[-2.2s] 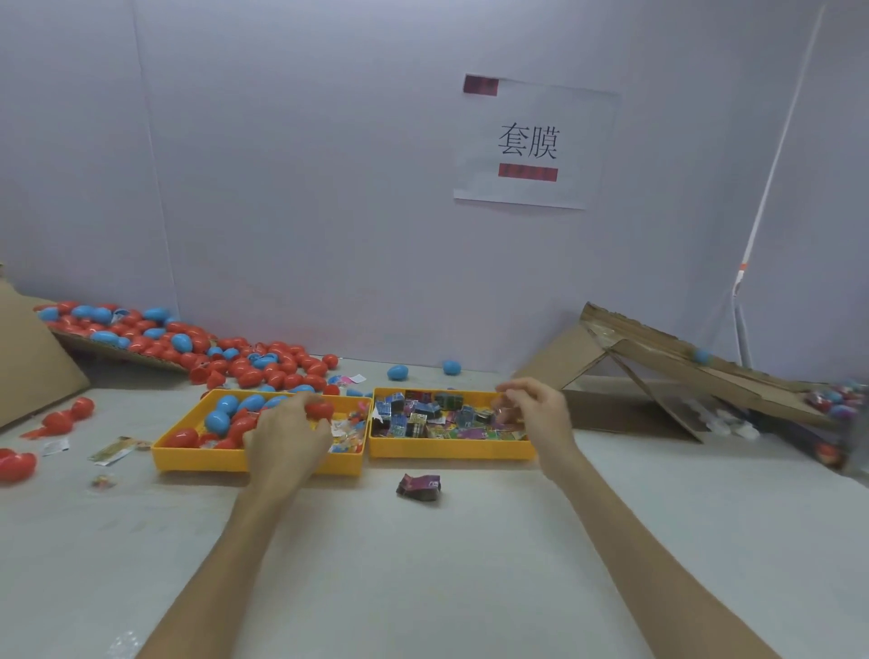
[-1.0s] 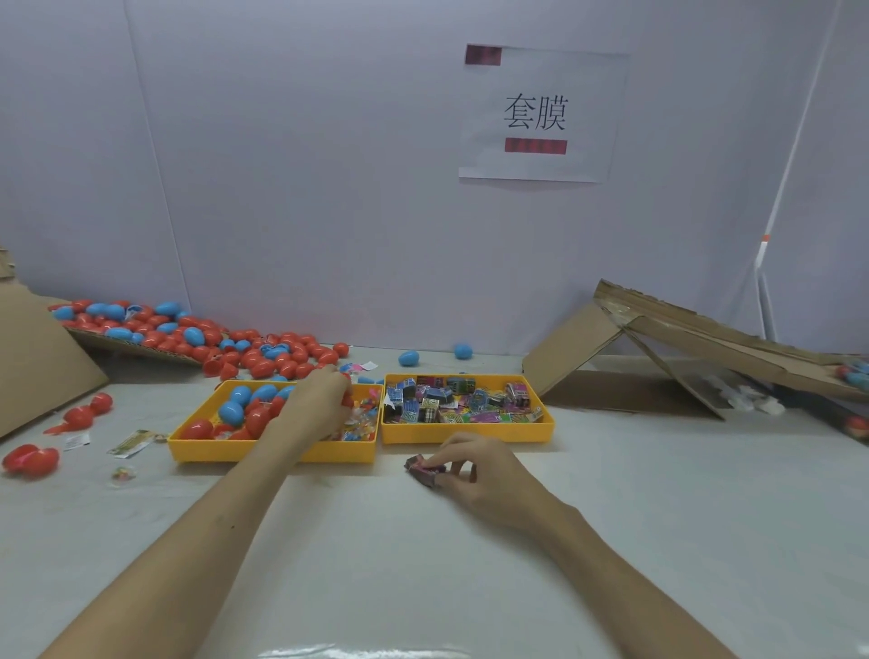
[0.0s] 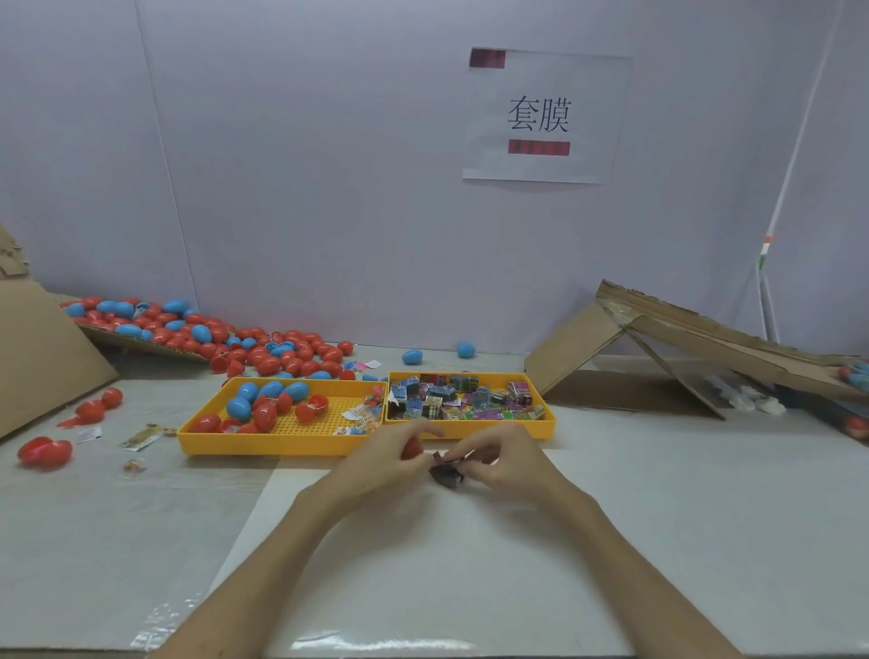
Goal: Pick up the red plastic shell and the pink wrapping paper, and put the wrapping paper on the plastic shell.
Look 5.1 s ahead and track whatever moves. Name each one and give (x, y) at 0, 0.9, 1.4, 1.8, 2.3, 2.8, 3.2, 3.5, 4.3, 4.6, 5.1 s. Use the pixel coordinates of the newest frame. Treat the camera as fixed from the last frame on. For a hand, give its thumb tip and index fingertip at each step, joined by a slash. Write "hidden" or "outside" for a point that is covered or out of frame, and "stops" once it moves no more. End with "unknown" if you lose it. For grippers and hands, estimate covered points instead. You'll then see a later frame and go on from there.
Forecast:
red plastic egg shell: (411, 447) (413, 462) (414, 463) (413, 462) (411, 462) (415, 450) (397, 427) (399, 428) (402, 433) (405, 437) (414, 466)
pink wrapping sleeve: (447, 462) (454, 471) (456, 472) (456, 471) (481, 457) (456, 458) (442, 418) (442, 416) (444, 422) (441, 428) (437, 435)
left hand: (429, 455)/(448, 443) (442, 475)/(449, 459) (443, 473)/(449, 456) (442, 475)/(448, 457) (441, 472)/(447, 450) (451, 450)/(455, 461) (436, 417)/(437, 428) (435, 413)/(435, 426) (438, 429)/(434, 443) (441, 436)/(435, 450) (439, 445)/(450, 443)
right hand: (464, 463)/(445, 454) (464, 475)/(452, 470) (467, 480)/(457, 470) (471, 481)/(461, 470) (482, 445)/(479, 447) (459, 451)/(449, 445) (449, 417)/(450, 435) (441, 425)/(446, 426) (452, 423)/(448, 422) (450, 427)/(447, 427) (445, 430)/(441, 431)

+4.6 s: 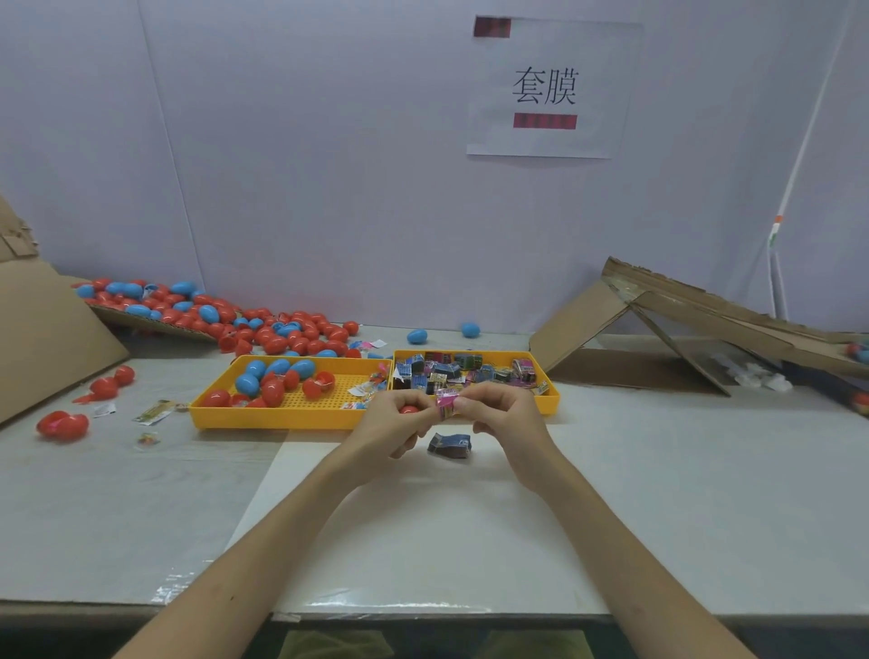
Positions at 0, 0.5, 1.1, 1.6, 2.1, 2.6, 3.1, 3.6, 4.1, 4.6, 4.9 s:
red plastic egg shell: (410, 410) (419, 439) (427, 400) (431, 392) (441, 398) (438, 400) (440, 405) stops
left hand: (446, 410)/(439, 422) (443, 418)/(455, 417) (428, 384)/(443, 381) (436, 388)/(442, 377) (439, 392)/(449, 379) (445, 402)/(453, 386) (449, 412)/(453, 388) stops
right hand: (454, 401)/(451, 400) (449, 404)/(446, 404) (467, 391)/(460, 388) (468, 394)/(458, 379) (465, 395)/(460, 389) (455, 397)/(453, 392) (452, 407)/(453, 403) (453, 407)/(454, 405) (457, 409)/(457, 408) (454, 411)/(453, 412) (451, 412)/(449, 407)

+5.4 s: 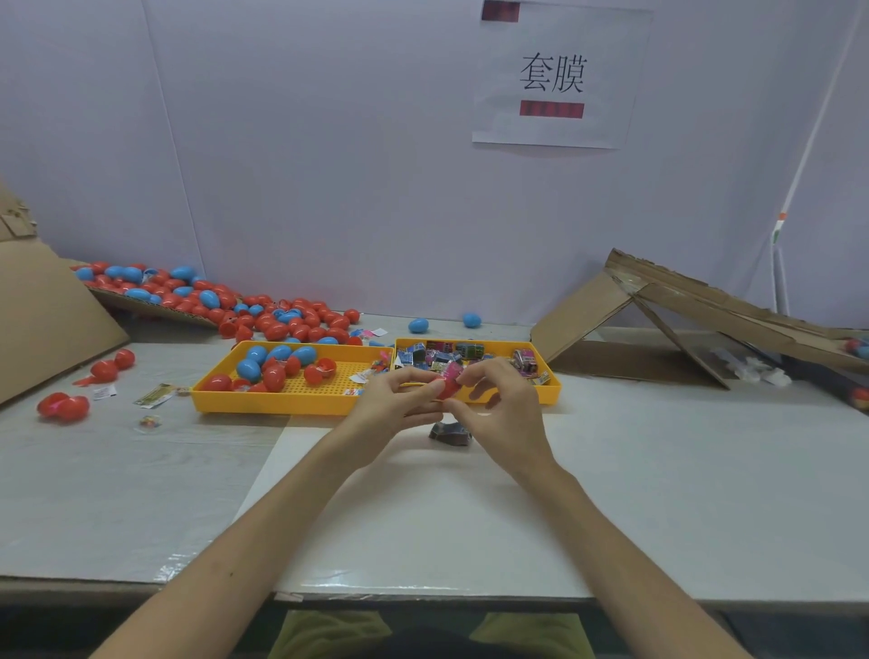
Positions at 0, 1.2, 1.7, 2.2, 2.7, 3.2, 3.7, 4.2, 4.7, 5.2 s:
left hand: (445, 380)/(446, 380) (449, 378)/(461, 386) (443, 370)/(462, 382) (445, 372)/(468, 382) (448, 359)/(481, 376) (447, 365)/(482, 379) (446, 361)/(472, 377) (447, 367)/(466, 382) (451, 360)/(480, 377) (448, 371)/(475, 385)
right hand: (441, 402)/(458, 381) (456, 390)/(459, 367) (456, 387)/(457, 352) (458, 387)/(459, 361) (454, 386)/(457, 359) (458, 389)/(460, 364) (450, 389)/(457, 354) (458, 389)/(458, 365) (456, 386)/(455, 355) (459, 388)/(461, 363)

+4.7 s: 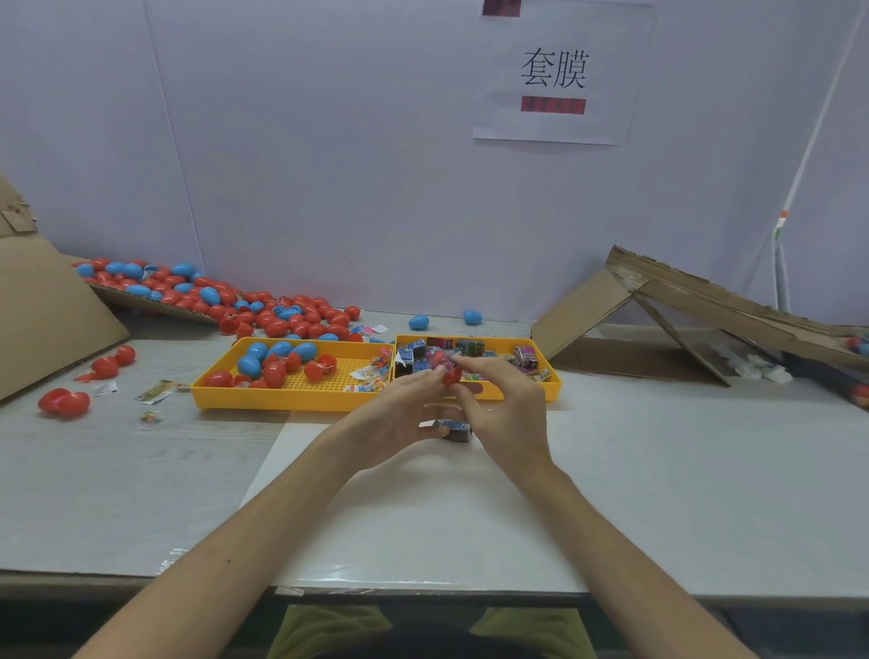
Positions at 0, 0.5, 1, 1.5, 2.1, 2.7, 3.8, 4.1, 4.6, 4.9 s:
pink wrapping sleeve: (441, 361) (447, 365) (445, 368) (447, 368) (446, 368) (444, 372) (457, 375) stops
left hand: (451, 356)/(480, 373) (448, 367)/(475, 381) (446, 369)/(461, 367) (445, 374)/(459, 358) (445, 372)/(458, 361) (444, 379)/(458, 365) (443, 379)/(450, 361) (447, 390)/(452, 365) stops
right hand: (456, 382)/(455, 351) (459, 384)/(461, 359) (455, 382)/(457, 352) (452, 382)/(458, 348) (457, 390)/(458, 362) (455, 391)/(456, 363) (467, 367)/(463, 356) (465, 373)/(459, 373) (461, 379)/(461, 368) (465, 374)/(463, 366)

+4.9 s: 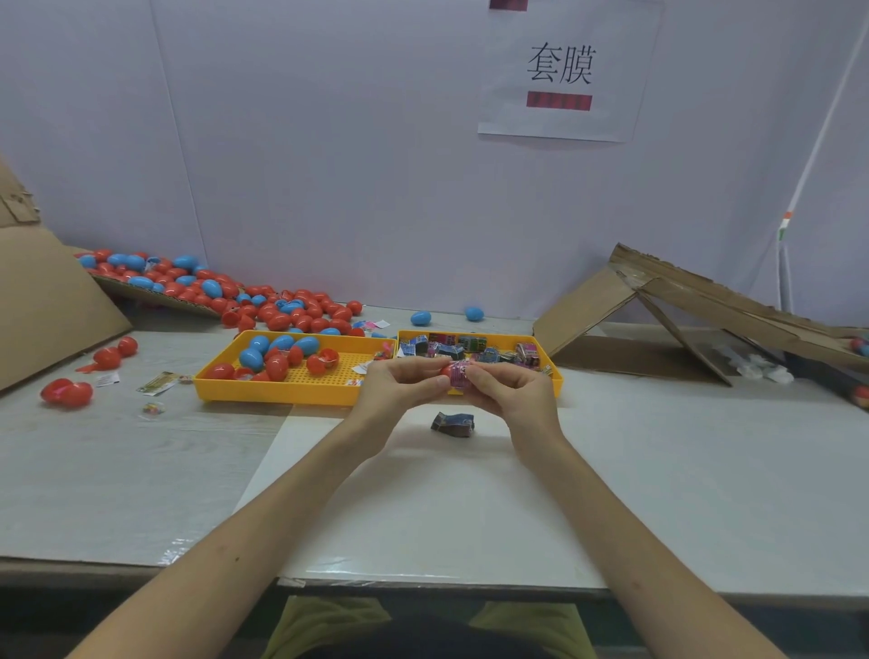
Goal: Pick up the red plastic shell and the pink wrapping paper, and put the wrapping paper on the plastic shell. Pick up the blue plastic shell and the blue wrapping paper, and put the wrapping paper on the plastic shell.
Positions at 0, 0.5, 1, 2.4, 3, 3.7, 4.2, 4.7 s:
red plastic egg shell: (456, 374) (492, 356) (666, 263) hidden hidden hidden hidden hidden
pink wrapping sleeve: (460, 374) (492, 361) (666, 263) hidden hidden hidden hidden hidden
blue wrapping sleeve: (455, 420) (455, 420) (453, 418) (459, 414) (473, 399) (478, 395) (476, 399) (478, 391)
blue plastic egg shell: hidden hidden hidden hidden hidden (311, 345) (366, 358) (449, 342)
left hand: (450, 380)/(452, 360) (460, 412)/(465, 385) (446, 430)/(465, 395) (439, 427)/(455, 387) (444, 406)/(457, 401) (309, 339)/(297, 329) (359, 352)/(355, 352) (434, 336)/(437, 335)
right hand: (468, 369)/(466, 362) (500, 356)/(502, 352) (584, 271)/(575, 286) (472, 425)/(467, 420) (476, 404)/(468, 397) (481, 398)/(481, 387) (479, 401)/(476, 390) (476, 390)/(479, 387)

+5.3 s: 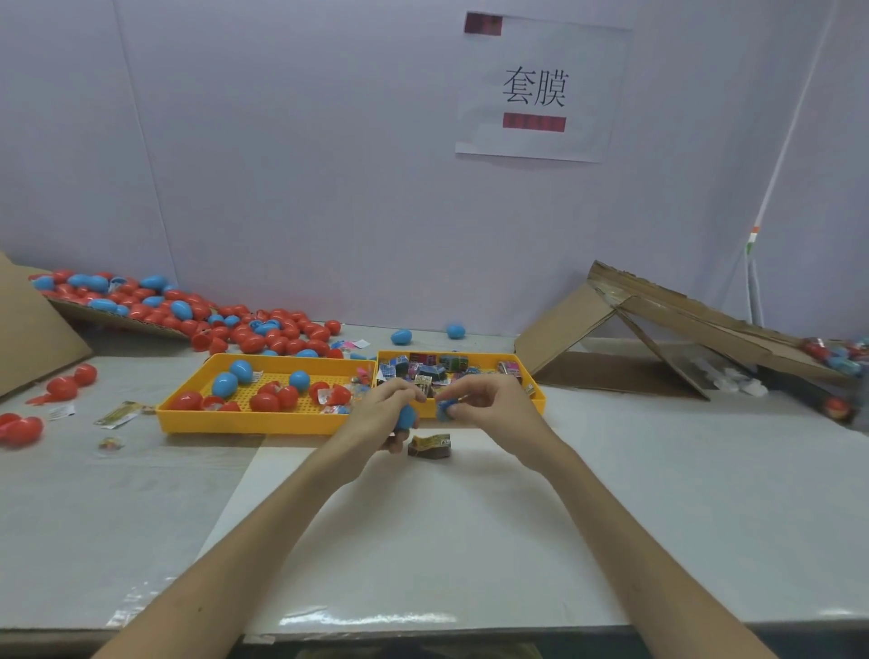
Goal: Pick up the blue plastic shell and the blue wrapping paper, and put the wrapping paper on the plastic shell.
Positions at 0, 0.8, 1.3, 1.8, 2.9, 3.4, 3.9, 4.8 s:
blue plastic egg shell: (405, 419) (430, 403) (433, 410) (434, 415) (430, 418) (432, 414) (433, 400) (429, 391)
left hand: (406, 391)/(424, 401) (442, 400)/(439, 396) (450, 411)/(443, 397) (455, 425)/(445, 402) (452, 429)/(452, 400) (454, 429)/(448, 398) (441, 401)/(444, 385) (429, 392)/(431, 375)
right hand: (447, 410)/(436, 395) (458, 399)/(460, 371) (463, 397)/(456, 370) (455, 401)/(452, 379) (446, 407)/(450, 392) (440, 403)/(446, 393) (445, 396)/(449, 394) (449, 395)/(447, 391)

